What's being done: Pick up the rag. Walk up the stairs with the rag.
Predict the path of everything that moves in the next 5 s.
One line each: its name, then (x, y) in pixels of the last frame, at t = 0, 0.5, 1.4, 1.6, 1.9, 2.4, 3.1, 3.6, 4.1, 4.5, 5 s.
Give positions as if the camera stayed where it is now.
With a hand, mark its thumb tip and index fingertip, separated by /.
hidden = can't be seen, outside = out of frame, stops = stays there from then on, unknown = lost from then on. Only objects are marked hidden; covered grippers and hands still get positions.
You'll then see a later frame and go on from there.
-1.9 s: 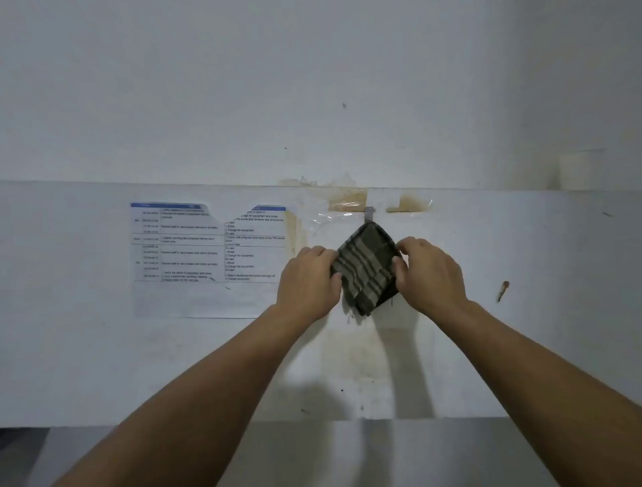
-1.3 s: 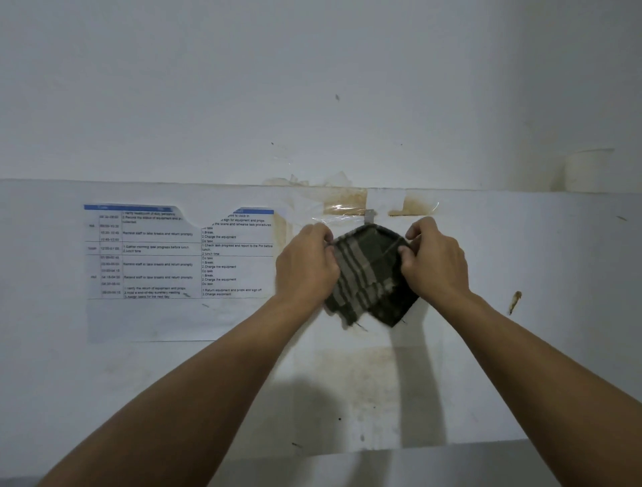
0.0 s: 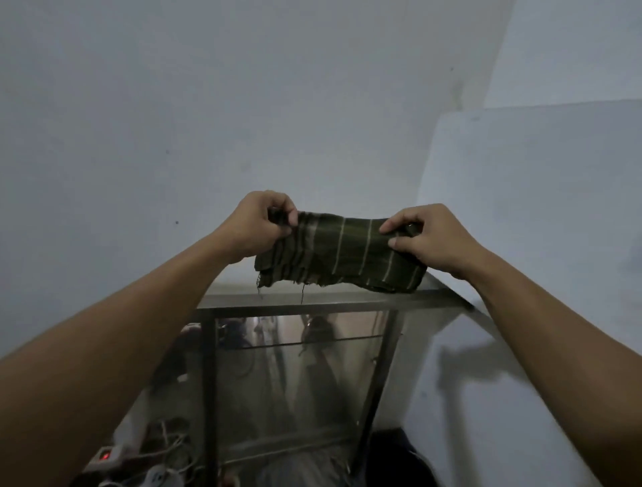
green striped rag: (341, 251) (92, 249) outside hidden hidden hidden hidden hidden hidden hidden hidden
left hand: (285, 229)/(296, 226) (8, 248)/(40, 232) outside unknown
right hand: (390, 242)/(380, 233) (156, 228)/(142, 214) outside outside unknown

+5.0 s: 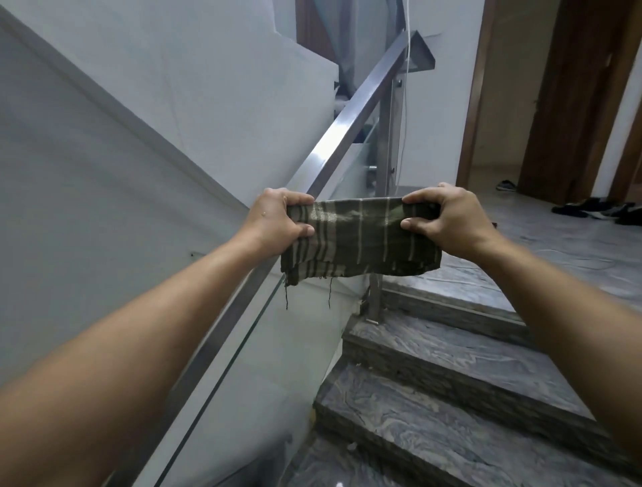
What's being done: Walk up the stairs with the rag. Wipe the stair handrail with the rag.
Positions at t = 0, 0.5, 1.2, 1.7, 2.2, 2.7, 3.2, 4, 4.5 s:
green striped rag: (359, 237) (353, 164) (331, 153) (329, 142) (323, 155) (306, 181) (278, 223) (238, 279) (164, 391)
left hand: (315, 228)/(313, 198) (315, 161)/(304, 139) (310, 161)/(311, 144) (336, 154)/(320, 129) (328, 178)/(310, 148) (312, 204)/(288, 174) (283, 251)/(253, 219) (243, 302)/(209, 271) (168, 425)/(111, 390)
right hand: (402, 222)/(403, 199) (385, 144)/(376, 130) (349, 115)/(327, 123) (351, 121)/(334, 117) (338, 150)/(324, 126) (325, 170)/(307, 147) (302, 207)/(283, 184) (265, 264)/(231, 249) (198, 373)/(158, 348)

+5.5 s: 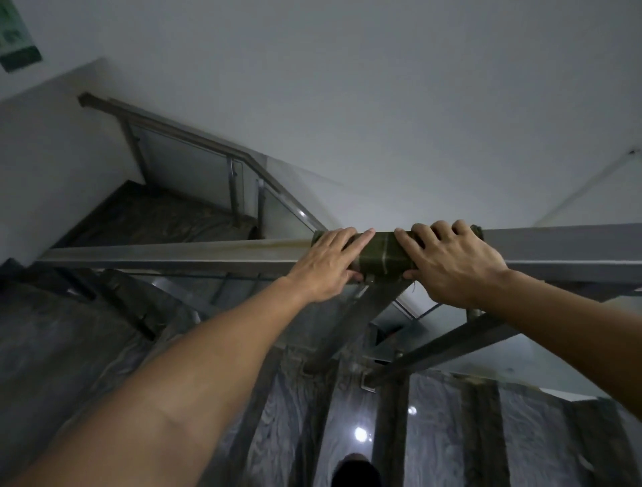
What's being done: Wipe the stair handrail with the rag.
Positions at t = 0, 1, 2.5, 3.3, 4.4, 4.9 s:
green striped rag: (386, 253) (224, 258) (95, 257) (69, 259) (58, 253) (50, 256)
left hand: (360, 272)/(368, 226) (212, 273)/(216, 235) (88, 269)/(93, 242) (64, 267)/(66, 243) (39, 265)/(56, 250) (33, 262)/(60, 251)
right hand: (402, 272)/(401, 226) (226, 269)/(234, 237) (92, 266)/(102, 241) (67, 264)/(85, 245) (55, 260)/(73, 247) (46, 261)/(58, 252)

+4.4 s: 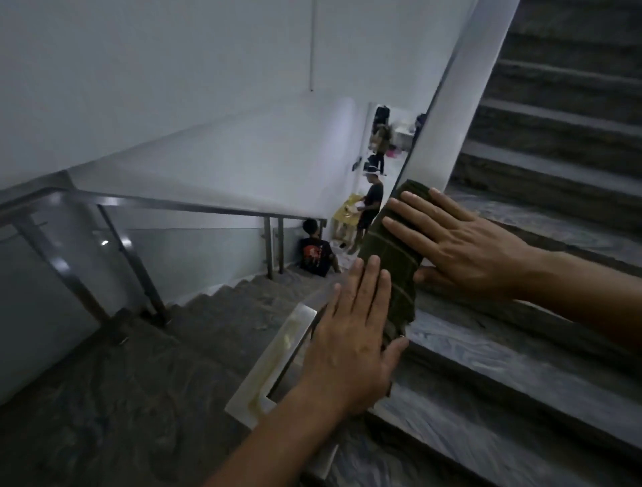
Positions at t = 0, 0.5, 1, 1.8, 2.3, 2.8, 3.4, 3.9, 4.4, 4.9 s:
green striped rag: (389, 266) (374, 316) (350, 351) (300, 405) (299, 430) (289, 433) (278, 423) (262, 403) (261, 397) (267, 374)
left hand: (407, 336)/(381, 268) (373, 391)/(358, 298) (335, 385)/(333, 316) (256, 398)/(291, 392) (253, 449)/(291, 420) (254, 452)/(289, 416) (240, 446)/(271, 393) (255, 382)/(282, 365) (270, 378)/(281, 353) (280, 360)/(298, 341)
right hand: (408, 271)/(387, 218) (395, 316)/(395, 254) (362, 362)/(386, 308) (305, 435)/(331, 402) (295, 475)/(326, 432) (287, 474)/(323, 442) (277, 476)/(320, 446) (236, 456)/(277, 418) (219, 438)/(267, 414) (198, 409)/(244, 385)

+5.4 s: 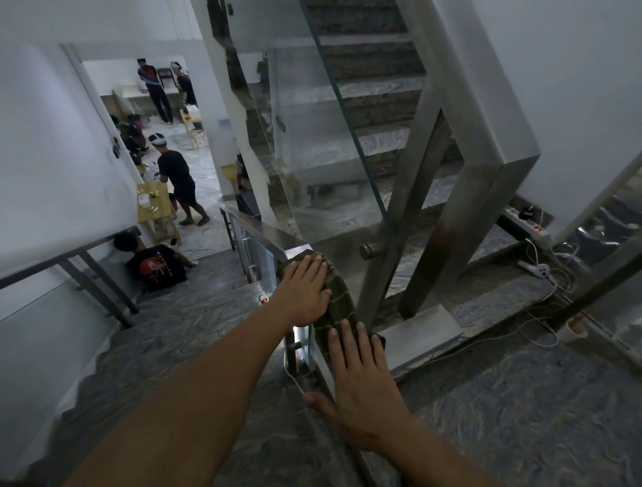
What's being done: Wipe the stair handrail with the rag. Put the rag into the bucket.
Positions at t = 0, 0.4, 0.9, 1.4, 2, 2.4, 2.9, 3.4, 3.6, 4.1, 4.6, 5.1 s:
green striped rag: (337, 301) (332, 290) (324, 287) (327, 302) (342, 350) (367, 393) outside (563, 449) (611, 418) outside outside outside
left hand: (328, 286)/(324, 259) (326, 273)/(322, 247) (317, 265)/(306, 239) (313, 290)/(297, 259) (331, 332)/(330, 320) (346, 374)/(341, 330) (414, 463)/(400, 443) (502, 407)/(504, 409) (554, 371)/(559, 370) outside outside outside
right hand: (303, 388)/(338, 347) (294, 362)/(331, 318) (296, 346)/(326, 296) (322, 375)/(339, 344) (364, 419)/(353, 382) (416, 462)/(370, 414) outside/(435, 452) outside/(634, 474) outside outside outside outside

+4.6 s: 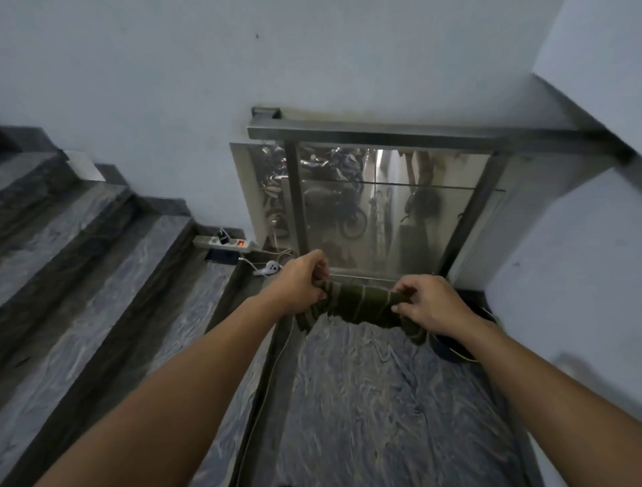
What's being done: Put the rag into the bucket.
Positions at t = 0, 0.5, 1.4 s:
green striped rag: (361, 305) (392, 234) (460, 294)
left hand: (322, 292)/(329, 274) (358, 230)/(363, 216) (442, 279)/(446, 279)
right hand: (392, 309)/(393, 300) (430, 245)/(437, 233) (484, 310)/(486, 305)

